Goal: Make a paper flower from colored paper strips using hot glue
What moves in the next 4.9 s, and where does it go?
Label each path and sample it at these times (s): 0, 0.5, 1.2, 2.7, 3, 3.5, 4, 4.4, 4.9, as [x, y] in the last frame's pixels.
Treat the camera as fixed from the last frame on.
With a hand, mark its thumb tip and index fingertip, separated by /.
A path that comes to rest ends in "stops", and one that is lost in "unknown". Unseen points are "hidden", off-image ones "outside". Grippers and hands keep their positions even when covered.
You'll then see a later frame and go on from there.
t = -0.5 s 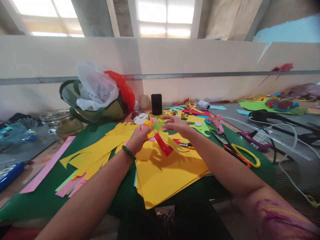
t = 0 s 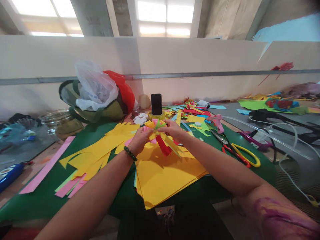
multicolored paper flower with ribbon tails: [158, 133] [159, 133] [159, 134] [157, 134] [156, 134] [153, 132] [139, 129] [154, 147] [155, 151]
left hand: [158, 129]/[157, 129] [159, 129]/[153, 134] [158, 129]/[155, 131] [155, 129]/[154, 131] [155, 130]/[153, 132] [152, 128]/[151, 126] [139, 126]/[139, 122] [158, 141]/[154, 140] [129, 127]/[132, 128]
right hand: [157, 130]/[156, 126] [156, 129]/[156, 125] [157, 127]/[157, 124] [158, 129]/[158, 122] [157, 129]/[158, 122] [155, 126]/[158, 120] [194, 97]/[196, 93] [183, 105]/[184, 102] [185, 101]/[186, 101]

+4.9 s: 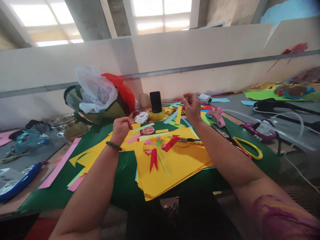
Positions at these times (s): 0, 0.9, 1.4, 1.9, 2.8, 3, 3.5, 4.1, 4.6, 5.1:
light green paper strip: [146, 127] [146, 127] [146, 127] [146, 127] [136, 127] [132, 123] [161, 120] [153, 124] [151, 122] [144, 138]
left hand: [128, 126]/[131, 127] [123, 116]/[126, 123] [134, 131]/[136, 133] [135, 130]/[136, 132] [136, 132]/[135, 132] [134, 127]/[134, 130] [153, 130]/[156, 123] [147, 125]/[144, 129] [142, 126]/[145, 121] [152, 125]/[154, 136]
right hand: [182, 97]/[183, 97] [183, 96]/[183, 97] [180, 98]/[180, 99] [178, 99]/[178, 101] [173, 105]/[175, 108] [173, 105]/[175, 109] [159, 116]/[160, 109] [159, 123]/[164, 122] [164, 120]/[162, 116] [160, 130]/[157, 129]

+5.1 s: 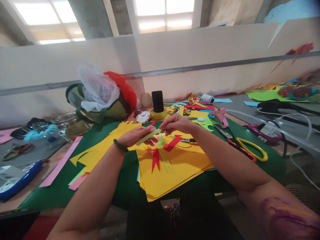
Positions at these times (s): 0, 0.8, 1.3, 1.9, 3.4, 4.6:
light green paper strip: [149, 137] [155, 124] [155, 134] [152, 127] [155, 127] [154, 122]
left hand: [154, 124]/[156, 136] [153, 131]/[150, 136] [158, 131]/[158, 133] [156, 128]/[156, 125] [157, 125]/[154, 126] [154, 119]/[154, 121]
right hand: [163, 130]/[160, 128] [163, 128]/[156, 116] [159, 123]/[160, 125] [156, 132]/[155, 135] [156, 132]/[160, 126] [156, 126]/[160, 122]

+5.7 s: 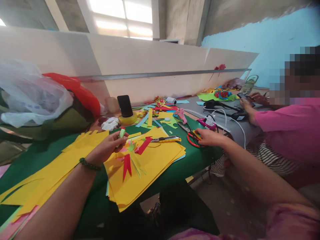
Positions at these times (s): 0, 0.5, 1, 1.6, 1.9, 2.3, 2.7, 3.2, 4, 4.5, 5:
light green paper strip: [122, 133] [111, 129] [114, 129] [117, 132] [118, 132] [122, 135] [124, 136] [129, 137] [132, 140] [131, 143] [135, 144]
scissors with red and yellow handles: [192, 135] [204, 135] [201, 138] [197, 142] [196, 142] [189, 137] [193, 130] [175, 158] [167, 159] [161, 163] [170, 133]
left hand: [131, 138]/[129, 138] [122, 133]/[121, 131] [125, 133]/[123, 134] [129, 136]/[121, 140] [129, 137]/[126, 138] [132, 141]/[128, 140] [133, 142]/[130, 140] [137, 144]/[134, 143] [143, 149]/[136, 149] [135, 141]/[135, 155] [140, 148]/[141, 154]
right hand: [201, 141]/[197, 135] [212, 138]/[207, 136] unknown

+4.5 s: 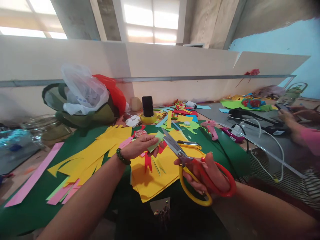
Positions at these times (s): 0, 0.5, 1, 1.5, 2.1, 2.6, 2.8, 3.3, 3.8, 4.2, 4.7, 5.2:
light green paper strip: [157, 140] [160, 142] [148, 131] [152, 135] [155, 139] [173, 145] [173, 156] [172, 153] [171, 154] [167, 142] [166, 146] [166, 147]
scissors with red and yellow handles: [189, 163] [201, 135] [192, 131] [201, 140] stops
left hand: [161, 138]/[158, 151] [165, 145]/[163, 151] [157, 136]/[151, 138] [159, 140]/[154, 140] [162, 138]/[159, 141] [169, 154]/[170, 150] [171, 167]/[171, 169] [167, 168]/[169, 168] [164, 152]/[164, 154] [168, 150]/[165, 150] [169, 147]/[165, 149] [169, 147]/[165, 150]
right hand: [205, 151]/[172, 165] [187, 140]/[188, 131] [190, 131]/[188, 125] [202, 141]/[199, 135] [163, 139]/[165, 142] [178, 152]/[176, 156] [181, 159]/[179, 164] [172, 153]/[174, 155] [173, 155]/[172, 154] [164, 145]/[167, 139] stops

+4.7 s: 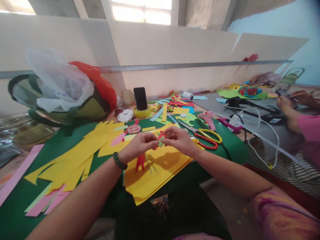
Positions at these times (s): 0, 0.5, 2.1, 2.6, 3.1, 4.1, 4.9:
light green paper strip: [161, 142] [161, 143] [166, 154] stops
pink hot glue gun: [207, 118] [207, 118] [207, 118] [213, 114] [207, 143] [189, 147] [190, 148]
left hand: [163, 143]/[160, 145] [164, 143]/[159, 146] [163, 155]/[162, 152] stops
right hand: [159, 141]/[163, 136] [160, 142]/[163, 137] [215, 129]/[221, 126] [209, 121]/[209, 122] [201, 154]/[208, 156] [185, 158]/[194, 162] [186, 160]/[191, 162]

